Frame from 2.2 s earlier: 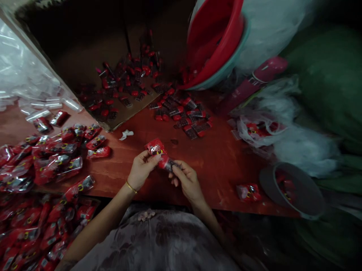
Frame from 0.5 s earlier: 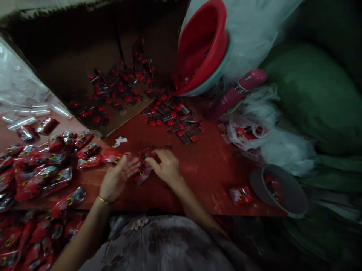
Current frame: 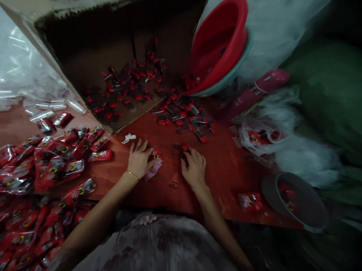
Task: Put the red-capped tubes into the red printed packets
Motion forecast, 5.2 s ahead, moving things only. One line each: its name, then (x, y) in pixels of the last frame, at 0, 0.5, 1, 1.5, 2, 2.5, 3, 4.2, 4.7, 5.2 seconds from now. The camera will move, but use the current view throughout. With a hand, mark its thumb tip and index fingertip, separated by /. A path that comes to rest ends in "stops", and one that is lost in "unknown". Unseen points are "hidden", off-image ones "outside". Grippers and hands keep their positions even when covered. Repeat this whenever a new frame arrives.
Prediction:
red printed packet: hidden (157, 156) (157, 156) (157, 156) (162, 155) (162, 154) (161, 153) (163, 158) (163, 153) (156, 153)
red-capped tube: (187, 150) (190, 153) (190, 153) (190, 153) (190, 153) (190, 153) (190, 152) (175, 168) (176, 164) (170, 163)
left hand: (158, 160)/(155, 149) (143, 146)/(140, 138) (130, 137)/(131, 136) (157, 157)/(157, 153) (160, 155)/(162, 151) (169, 157)/(166, 158) (162, 149)/(157, 154) (166, 156)/(164, 155) (171, 161)/(168, 157) (169, 158)/(168, 159)
right hand: (184, 159)/(182, 152) (169, 162)/(167, 158) (172, 161)/(168, 160) (172, 161)/(169, 159) (168, 160)/(166, 154) (170, 157)/(166, 165) (184, 157)/(191, 150) (181, 170)/(178, 168) (179, 167)/(177, 166) (170, 168)/(169, 166)

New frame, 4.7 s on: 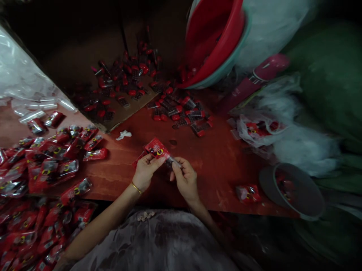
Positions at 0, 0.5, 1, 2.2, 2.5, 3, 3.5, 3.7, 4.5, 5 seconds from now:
red printed packet: (158, 150) (151, 150) (154, 152) hidden hidden hidden hidden hidden hidden hidden
bunch of red-capped tubes: (180, 111) (180, 111) (180, 111) (180, 111) (180, 111) (175, 114) (185, 128) (191, 134) stops
left hand: (165, 158)/(163, 153) (163, 155)/(163, 156) (165, 160)/(166, 164) (105, 149)/(110, 143) (154, 153)/(153, 142) (153, 155)/(154, 148) (152, 154)/(155, 150) (150, 153)/(152, 147) (157, 156)/(156, 154) (150, 149)/(147, 154)
right hand: (174, 163)/(173, 162) (165, 164)/(164, 162) (165, 161)/(163, 161) (182, 131)/(186, 122) (180, 126)/(183, 118) (163, 109)/(170, 99) (179, 133)/(181, 122) (165, 149)/(166, 143) (160, 154)/(158, 161) (173, 155)/(177, 150)

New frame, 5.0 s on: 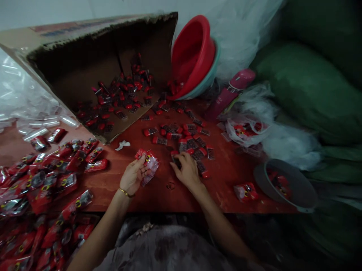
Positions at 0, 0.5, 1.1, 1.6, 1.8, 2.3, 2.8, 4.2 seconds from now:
red printed packet: (144, 157) (147, 159) (152, 162) (135, 171) (134, 171) (147, 157) (146, 157) hidden
red-capped tube: (176, 159) (176, 158) (169, 175) (161, 173) (158, 172) (160, 167) hidden hidden
left hand: (148, 155)/(146, 160) (150, 155)/(151, 158) (156, 158)/(157, 161) (162, 166)/(164, 167) (161, 167)/(162, 169) (153, 163)/(159, 169) (156, 160)/(157, 160) (73, 168)/(90, 162)
right hand: (170, 161)/(174, 155) (175, 161)/(179, 157) (167, 178)/(167, 179) (158, 181)/(163, 183) (153, 178)/(159, 182) (157, 172)/(158, 175) unknown

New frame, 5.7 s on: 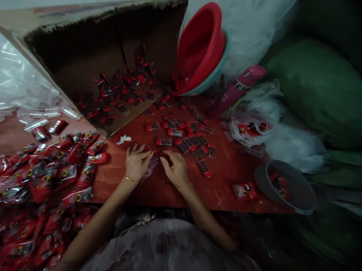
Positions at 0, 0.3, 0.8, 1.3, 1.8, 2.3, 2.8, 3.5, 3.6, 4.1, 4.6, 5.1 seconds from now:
red printed packet: (153, 157) (157, 149) (148, 154) (146, 143) (147, 150) (150, 151) (150, 153) (151, 153) (151, 153) (150, 153) (153, 151) (147, 152)
red-capped tube: (164, 142) (164, 142) (164, 142) (165, 143) (165, 144) (168, 166) (167, 166) (166, 166) (165, 165) (161, 164) (160, 159) (152, 159)
left hand: (152, 155)/(153, 151) (156, 155)/(155, 146) (156, 156)/(154, 158) (149, 145)/(147, 149) (149, 147)/(143, 150) (151, 149)/(148, 152) (153, 152)/(150, 152) (158, 154)/(155, 152) (160, 158)/(156, 153) (161, 156)/(159, 156) (163, 156)/(163, 159) (155, 158)/(154, 159)
right hand: (162, 158)/(161, 152) (160, 155)/(156, 156) (159, 154)/(159, 165) (161, 144)/(161, 143) (167, 150)/(169, 143) (171, 173)/(171, 160) (171, 172)/(170, 161) (168, 172)/(169, 161) (168, 172)/(169, 160) (161, 170)/(162, 160) (159, 166)/(161, 154) (150, 167)/(153, 157)

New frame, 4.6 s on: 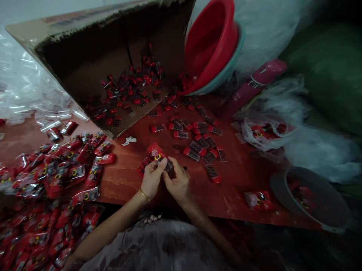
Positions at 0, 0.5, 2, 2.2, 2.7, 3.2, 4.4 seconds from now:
red-capped tube: (165, 162) (156, 161) hidden hidden hidden hidden hidden
red-capped tube: (191, 154) (191, 154) (191, 154) (191, 154) (191, 154) (191, 154) (169, 173)
left hand: (167, 159)/(168, 162) (159, 161)/(158, 162) (155, 158)/(156, 153) (154, 158)/(157, 151) (160, 158)/(158, 155) (161, 157)/(160, 158) (161, 159)/(159, 161)
right hand: (164, 169)/(165, 157) (154, 169)/(157, 159) (169, 162)/(169, 155) (159, 162)/(160, 156) (164, 160)/(162, 167) (165, 158)/(162, 166) (174, 171)/(168, 171)

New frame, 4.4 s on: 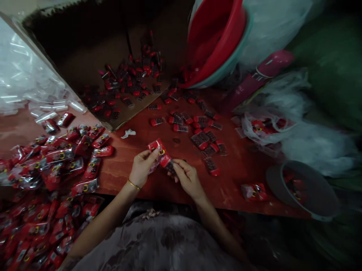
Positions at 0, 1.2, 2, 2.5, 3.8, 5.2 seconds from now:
red printed packet: (159, 152) (157, 144) (150, 147) (153, 148) hidden hidden
red-capped tube: (169, 165) (165, 156) (163, 159) (160, 156) hidden hidden
left hand: (161, 152)/(159, 153) (167, 151)/(169, 154) (163, 151)/(167, 151) (161, 153)/(167, 157) (131, 132)/(128, 133) (166, 152)/(165, 152)
right hand: (174, 164)/(168, 163) (167, 163)/(164, 165) (163, 165)/(163, 164) (164, 162)/(164, 165) (193, 159)/(197, 151) (169, 154)/(169, 163)

